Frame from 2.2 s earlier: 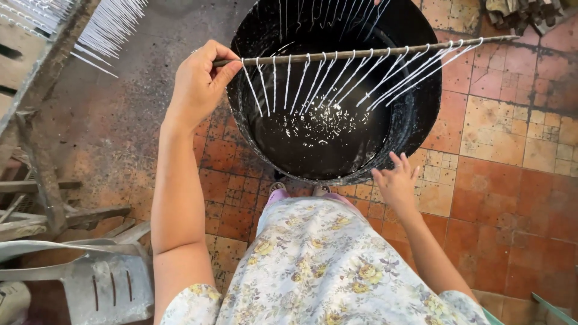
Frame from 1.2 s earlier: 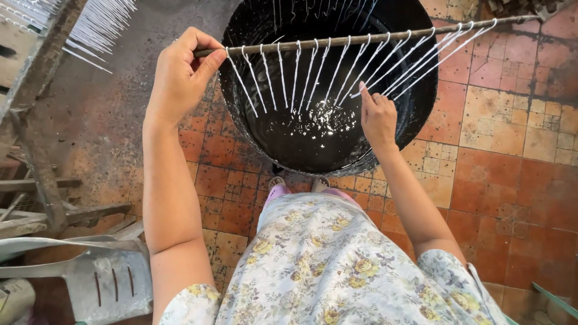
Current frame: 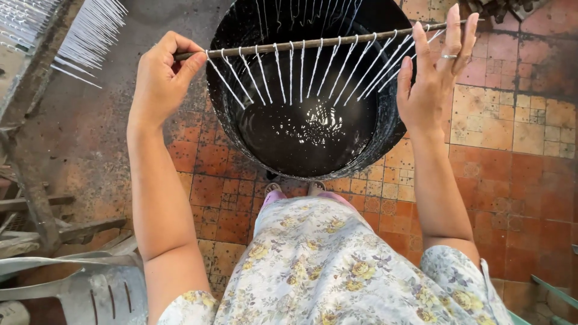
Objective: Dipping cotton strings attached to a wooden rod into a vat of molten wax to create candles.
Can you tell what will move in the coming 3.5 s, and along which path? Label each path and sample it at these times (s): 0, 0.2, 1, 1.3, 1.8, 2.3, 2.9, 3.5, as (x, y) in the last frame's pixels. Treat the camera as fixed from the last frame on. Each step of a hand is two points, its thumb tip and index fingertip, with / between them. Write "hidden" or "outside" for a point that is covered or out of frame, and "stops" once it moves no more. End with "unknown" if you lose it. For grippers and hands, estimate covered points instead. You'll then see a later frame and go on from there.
wooden rod with cotton strings: (321, 44) (324, 43) (323, 44) (318, 49) (316, 56) (325, 61) (338, 73) (345, 75)
left hand: (203, 54)/(200, 59) (206, 55)/(203, 58) (206, 57)/(202, 60) (207, 63)/(204, 67) (223, 68)/(207, 75) (210, 70)/(213, 71) (231, 87)/(234, 91) (238, 92)/(242, 94)
right hand: (411, 52)/(411, 24) (402, 52)/(405, 25) (433, 35)/(469, 9) (450, 27)/(472, 7) (430, 38)/(450, 18) (430, 44)/(457, 22) (433, 51)/(467, 29) (436, 52)/(477, 29)

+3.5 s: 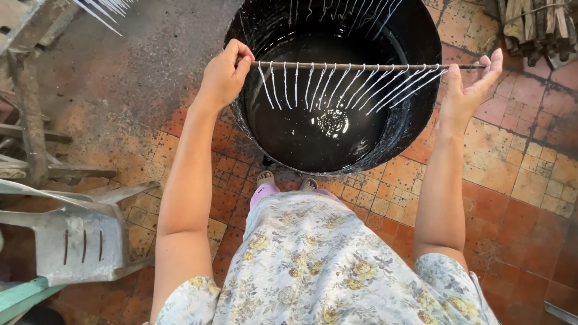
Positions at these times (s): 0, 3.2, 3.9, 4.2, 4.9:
wooden rod with cotton strings: (357, 68) outside outside outside outside
left hand: (245, 58)/(249, 62) outside outside outside outside
right hand: (453, 67)/(499, 51) outside outside outside outside

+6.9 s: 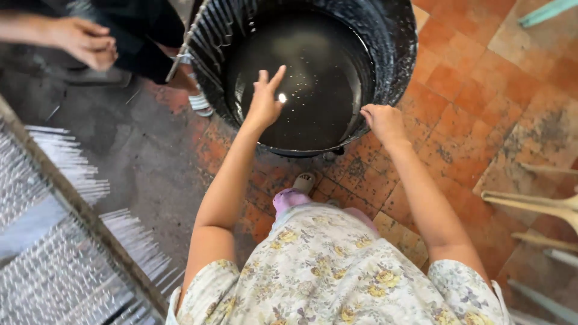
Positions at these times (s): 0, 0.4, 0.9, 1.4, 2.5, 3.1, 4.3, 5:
left hand: (280, 103)/(284, 67) (308, 70)/(310, 59) (360, 87)/(352, 71) outside outside outside outside outside
right hand: (360, 114)/(363, 112) (362, 109)/(366, 112) (554, 59)/(567, 27) (572, 191)/(564, 189) outside outside outside outside

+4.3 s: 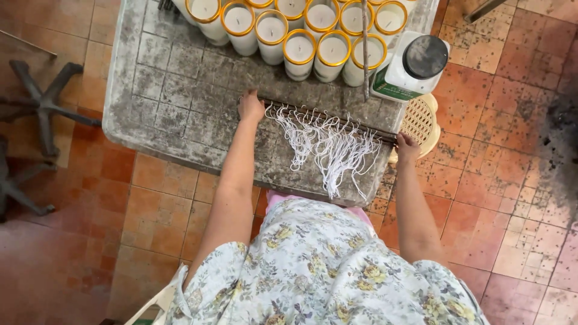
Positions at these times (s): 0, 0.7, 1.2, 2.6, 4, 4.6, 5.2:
wooden rod with cotton strings: (327, 122) (325, 119) (324, 120) (365, 195) outside outside outside
left hand: (262, 100)/(254, 92) (258, 99)/(254, 92) (255, 101)/(255, 100) (278, 158)/(284, 153) outside outside outside
right hand: (399, 135)/(402, 134) (393, 136)/(407, 133) (395, 140)/(402, 140) (464, 234)/(464, 231) outside outside outside

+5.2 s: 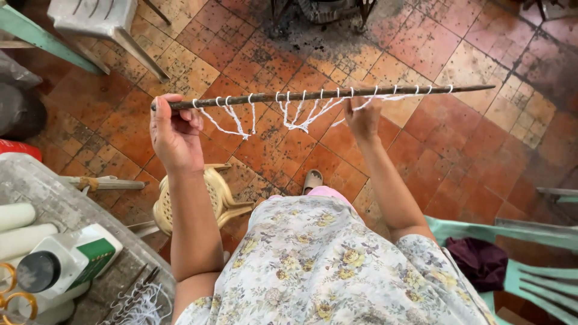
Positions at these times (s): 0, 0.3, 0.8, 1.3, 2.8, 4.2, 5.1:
wooden rod with cotton strings: (321, 95) (332, 34) outside outside outside outside outside
left hand: (159, 101)/(177, 95) (174, 58)/(191, 53) (178, 3)/(195, 7) outside outside outside outside
right hand: (345, 96)/(350, 97) (344, 148)/(339, 141) outside (324, 19)/(330, 29) outside outside outside

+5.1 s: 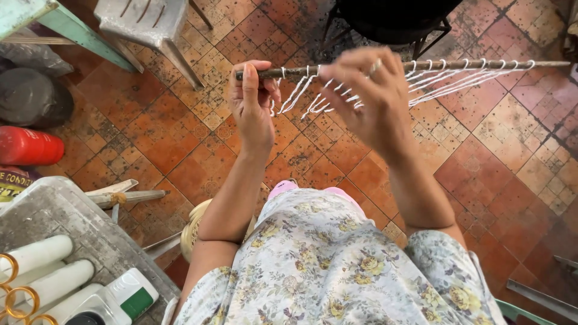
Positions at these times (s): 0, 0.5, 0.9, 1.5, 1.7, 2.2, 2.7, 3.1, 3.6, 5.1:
wooden rod with cotton strings: (402, 68) (405, 77) (404, 59) outside outside outside outside outside outside outside
left hand: (250, 70)/(266, 70) (256, 69)/(274, 71) (262, 52)/(277, 52) outside outside outside outside outside outside outside
right hand: (320, 84)/(324, 69) (313, 82)/(313, 66) (350, 65)/(356, 36) outside outside outside outside outside outside outside

